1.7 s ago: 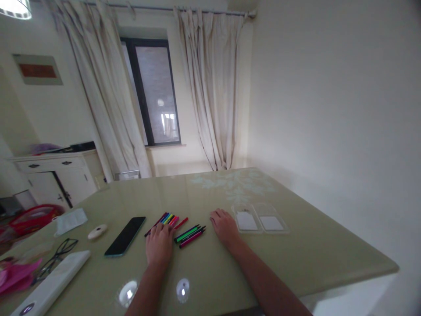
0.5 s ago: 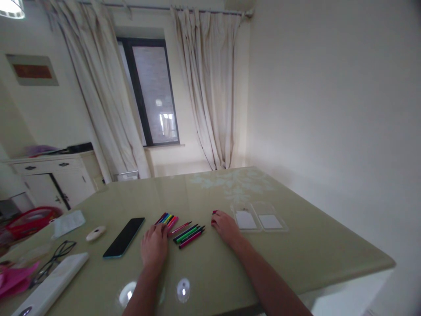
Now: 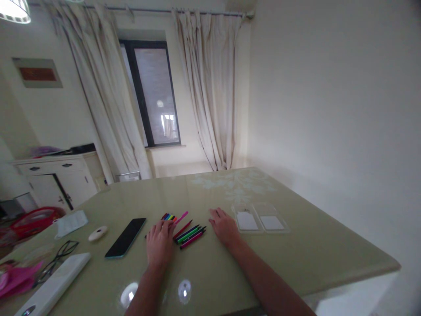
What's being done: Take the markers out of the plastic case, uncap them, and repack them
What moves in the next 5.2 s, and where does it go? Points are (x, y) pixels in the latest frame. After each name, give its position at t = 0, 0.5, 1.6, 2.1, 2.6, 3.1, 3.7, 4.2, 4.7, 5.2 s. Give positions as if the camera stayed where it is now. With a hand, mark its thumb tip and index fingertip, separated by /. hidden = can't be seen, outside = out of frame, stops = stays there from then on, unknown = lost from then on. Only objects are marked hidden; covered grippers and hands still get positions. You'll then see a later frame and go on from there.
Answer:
black smartphone: (126, 239) (126, 239) (131, 236) (128, 227) (119, 224) (114, 230) (111, 234) (110, 236) (118, 225) (129, 232)
pink marker: (178, 221) (195, 227) (187, 232) stops
pink marker cap: (185, 214) (201, 224) hidden hidden hidden hidden hidden hidden hidden hidden
left hand: (174, 227)/(174, 226) (187, 230)/(193, 228) (138, 235)/(124, 238) (139, 223)/(123, 228) (135, 222)/(108, 216) (132, 227)/(102, 220) (130, 230)/(99, 225) (128, 232)/(95, 225) (133, 224)/(107, 219) (137, 230)/(120, 231)
right hand: (211, 220)/(207, 212) (207, 222)/(201, 218) (211, 220)/(211, 220) (213, 218)/(210, 218) (213, 219)/(210, 219) (213, 219)/(211, 220) (213, 219)/(211, 220) (213, 219)/(211, 220) (213, 218)/(212, 220) (216, 221)/(215, 221)

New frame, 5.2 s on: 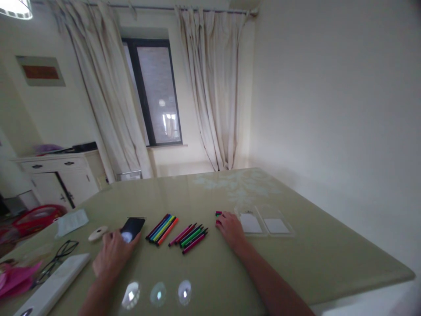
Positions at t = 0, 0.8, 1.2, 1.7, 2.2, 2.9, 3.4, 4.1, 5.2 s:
black smartphone: (130, 233) (125, 242) stops
orange marker: (168, 232) (168, 232) (168, 232) (168, 232) (176, 232) (174, 225) (187, 233) stops
black marker: (165, 231) (165, 231) (165, 231) (165, 231) (165, 231) (165, 231) (165, 231) (173, 229) (178, 228)
orange marker cap: (176, 220) (176, 220) (176, 220) (176, 220) (180, 224) (223, 207) hidden hidden (227, 217)
black marker cap: (175, 218) (175, 218) (175, 218) (175, 218) (175, 218) (175, 218) (175, 218) (180, 221) (229, 207)
left hand: (138, 231)/(121, 231) (192, 236)/(183, 224) (202, 241)/(194, 226) (194, 221)/(191, 218) (175, 228)/(174, 229) (177, 223)/(180, 222) (179, 227)/(182, 226) (168, 229)/(169, 229) (179, 227)/(180, 226)
right hand: (219, 223)/(218, 223) (214, 217)/(216, 213) (215, 219)/(214, 217) (214, 216)/(213, 213) (212, 215)/(211, 213) (223, 207)/(220, 206) (227, 212)/(224, 212) (226, 214)/(223, 214) (231, 207)/(227, 204)

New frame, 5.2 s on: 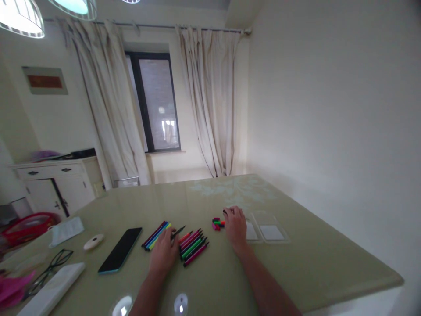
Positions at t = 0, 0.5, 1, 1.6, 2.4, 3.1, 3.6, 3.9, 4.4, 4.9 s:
black marker: (175, 235) (182, 240) stops
yellow marker: (159, 237) (159, 237) (166, 234) (193, 240) (178, 237) (181, 238) stops
light blue marker: (157, 236) (157, 236) (157, 236) (157, 236) (157, 236) (157, 236) (157, 236) (157, 236) (157, 236) (168, 233)
yellow marker cap: (169, 226) (169, 226) (174, 227) (198, 240) (218, 216) (212, 225) stops
black marker cap: (225, 213) (215, 224) hidden hidden hidden hidden hidden hidden hidden hidden
left hand: (176, 234)/(176, 233) (160, 240)/(161, 232) (165, 235)/(165, 233) (193, 238)/(192, 243) (178, 236)/(180, 234) (179, 238)/(181, 237) (180, 236)/(179, 237) (178, 235)/(181, 238) (159, 240)/(156, 238) (163, 236)/(164, 236)
right hand: (227, 213)/(224, 210) (215, 225)/(214, 224) (213, 227)/(213, 227) (199, 238)/(198, 238) (218, 218)/(217, 211) (215, 227)/(212, 224) (214, 227)/(212, 224) (214, 228)/(212, 225) (213, 228)/(212, 226) (214, 224)/(213, 225)

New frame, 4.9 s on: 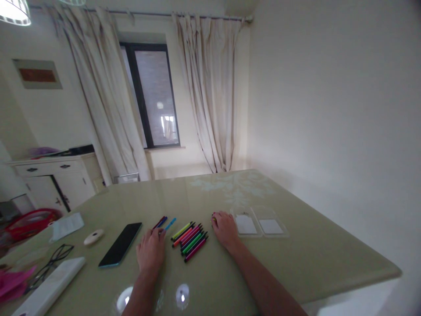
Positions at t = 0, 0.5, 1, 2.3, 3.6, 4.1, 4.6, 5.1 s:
light blue marker: (166, 228) (192, 231) (164, 227) hidden hidden (177, 231) stops
dark blue marker: (157, 227) (157, 227) hidden (190, 231) hidden (176, 231) stops
maroon marker: (155, 227) (155, 227) (155, 227) (155, 227) (177, 233) (160, 233) hidden hidden
light blue marker cap: (174, 220) (199, 227) (221, 210) hidden hidden (212, 223) hidden hidden
dark blue marker cap: (165, 219) (165, 219) hidden (197, 228) hidden hidden hidden hidden
maroon marker cap: (162, 219) (162, 219) (162, 219) (162, 219) (199, 221) (217, 214) hidden hidden
left hand: (163, 231)/(163, 231) (189, 234)/(195, 230) (161, 228)/(164, 228) (187, 233)/(189, 236) (180, 232)/(185, 228) (155, 235)/(157, 235) (171, 233)/(172, 232) (180, 229)/(182, 224)
right hand: (213, 219)/(212, 219) (202, 227)/(196, 221) (221, 212)/(219, 207) (199, 232)/(194, 227) (202, 225)/(197, 214) (218, 213)/(217, 209) (216, 220)/(211, 217) (213, 223)/(206, 218)

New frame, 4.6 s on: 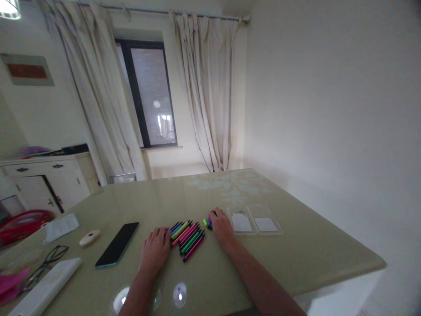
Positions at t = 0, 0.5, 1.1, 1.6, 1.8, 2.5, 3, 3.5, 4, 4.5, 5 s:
yellow marker: (180, 231) (180, 231) (180, 231) (180, 231) (180, 231) (180, 231) (180, 231) (180, 231) (180, 231) (178, 230) (186, 224)
left hand: (168, 232)/(169, 231) (178, 228)/(179, 223) (181, 226)/(181, 220) (181, 224)/(178, 220) (181, 225)/(179, 220) (200, 244)/(196, 225) (196, 239)/(196, 223) (187, 233)/(188, 224) (165, 232)/(169, 230) (168, 230)/(171, 227) (179, 226)/(179, 222)
right hand: (213, 218)/(208, 216) (210, 222)/(204, 217) (211, 219)/(206, 215) (212, 217)/(208, 214) (212, 217)/(208, 212) (206, 216)/(207, 212) (205, 220)/(203, 218) (205, 221)/(203, 221) (205, 222)/(205, 220) (206, 222)/(205, 223) (209, 220)/(207, 218)

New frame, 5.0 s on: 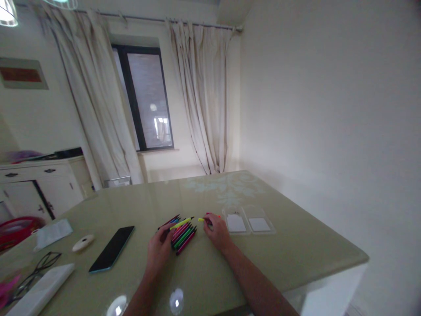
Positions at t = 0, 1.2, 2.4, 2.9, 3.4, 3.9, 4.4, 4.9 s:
yellow marker: (180, 224) (188, 226) (204, 238) stops
yellow marker cap: (201, 219) (200, 222) (218, 235) (218, 239) (218, 239) hidden hidden hidden
green marker cap: hidden hidden (210, 217) (210, 217) (208, 213) (201, 223) (199, 224) (195, 230)
left hand: (175, 227)/(175, 224) (181, 231)/(181, 227) (181, 238)/(180, 234) (180, 237)/(179, 237) (173, 237)/(172, 238) (177, 237)/(178, 238) (177, 235)/(179, 233) (183, 234)/(186, 233)
right hand: (205, 221)/(202, 219) (202, 220)/(199, 219) (216, 233)/(215, 234) (214, 213)/(213, 215) (212, 214)/(210, 214) (204, 225)/(202, 223) (201, 226)/(199, 224) (197, 229)/(194, 229)

